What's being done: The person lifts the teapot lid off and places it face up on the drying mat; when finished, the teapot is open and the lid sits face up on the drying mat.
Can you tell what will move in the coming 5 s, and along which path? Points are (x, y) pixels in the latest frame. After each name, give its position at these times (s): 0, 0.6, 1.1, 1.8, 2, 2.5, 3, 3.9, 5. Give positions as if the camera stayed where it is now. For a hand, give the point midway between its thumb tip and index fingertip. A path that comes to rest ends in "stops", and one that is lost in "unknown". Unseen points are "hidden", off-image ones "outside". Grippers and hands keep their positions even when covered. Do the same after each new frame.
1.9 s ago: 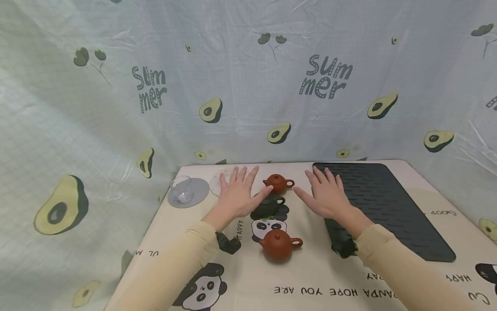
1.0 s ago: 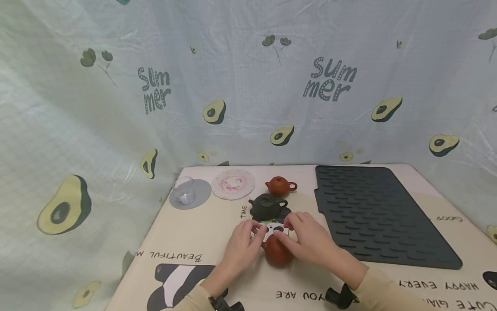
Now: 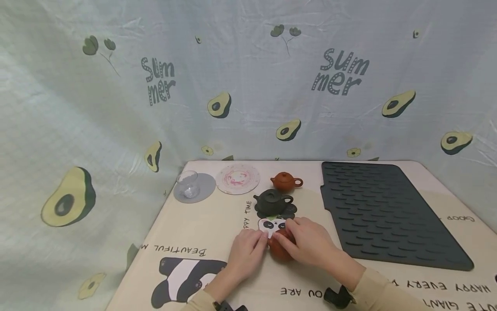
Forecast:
reddish-brown clay teapot lid: (281, 234) (284, 235) (292, 228) (311, 217) (315, 215) (326, 215) (331, 214) (348, 211) (375, 210)
right hand: (280, 238) (282, 236) (292, 224) (312, 210) (315, 209) (325, 207) (331, 204) (340, 208) (367, 208)

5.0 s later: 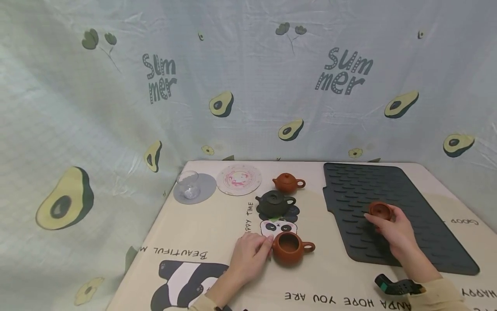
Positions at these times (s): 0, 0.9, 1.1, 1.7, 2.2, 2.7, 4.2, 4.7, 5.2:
reddish-brown clay teapot lid: (380, 211) (401, 204) (403, 202) (414, 206) (411, 205) stops
left hand: (267, 245) (266, 245) (266, 246) (266, 245) (266, 244) (267, 244) (247, 206) (247, 195) (252, 197)
right hand: (371, 209) (400, 204) (403, 203) (414, 206) (412, 208) (415, 206) (301, 182) (280, 181) (273, 189)

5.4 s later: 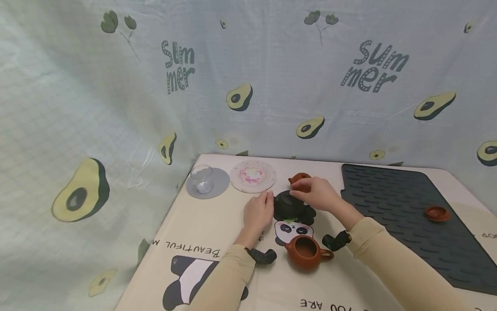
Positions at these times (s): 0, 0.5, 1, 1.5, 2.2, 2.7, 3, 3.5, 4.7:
dark green teapot lid: (288, 199) (288, 198) (287, 199) (287, 199) (288, 199) (294, 191) (300, 190) (311, 191) (324, 191)
right hand: (288, 190) (289, 193) (288, 193) (287, 195) (288, 197) (293, 189) (301, 188) (311, 189) (324, 184)

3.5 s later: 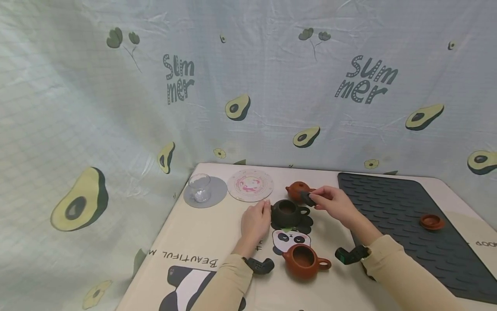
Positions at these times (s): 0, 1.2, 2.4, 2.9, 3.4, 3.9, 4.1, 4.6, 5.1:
dark green teapot lid: (308, 199) (320, 198) (341, 195) (344, 194) (351, 192) (360, 193) (365, 193) (371, 196) (380, 200)
right hand: (307, 196) (320, 191) (341, 189) (341, 186) (351, 186) (362, 189) (358, 188) (358, 193) (371, 198)

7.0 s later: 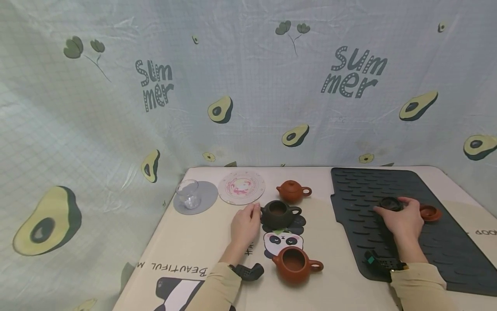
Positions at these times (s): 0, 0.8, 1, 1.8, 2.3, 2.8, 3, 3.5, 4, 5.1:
left hand: (256, 210) (256, 209) (256, 209) (256, 210) (254, 208) (255, 205) (259, 205) (260, 202) (267, 193) (273, 192)
right hand: (389, 202) (388, 206) (388, 207) (389, 205) (371, 186) (331, 184) (325, 184) (309, 189) (290, 187) (284, 182)

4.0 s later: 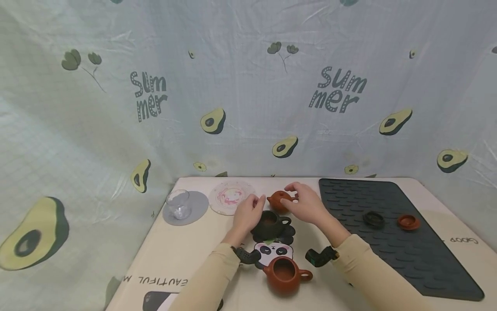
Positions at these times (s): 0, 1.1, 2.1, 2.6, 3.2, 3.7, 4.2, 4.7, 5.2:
small reddish-brown clay teapot lid: (280, 194) (282, 194) (281, 194) (283, 191) (289, 191) (295, 196) (301, 202) (307, 206) (315, 206)
right hand: (282, 194) (275, 191) (276, 192) (281, 187) (289, 187) (294, 191) (301, 196) (307, 201) (315, 200)

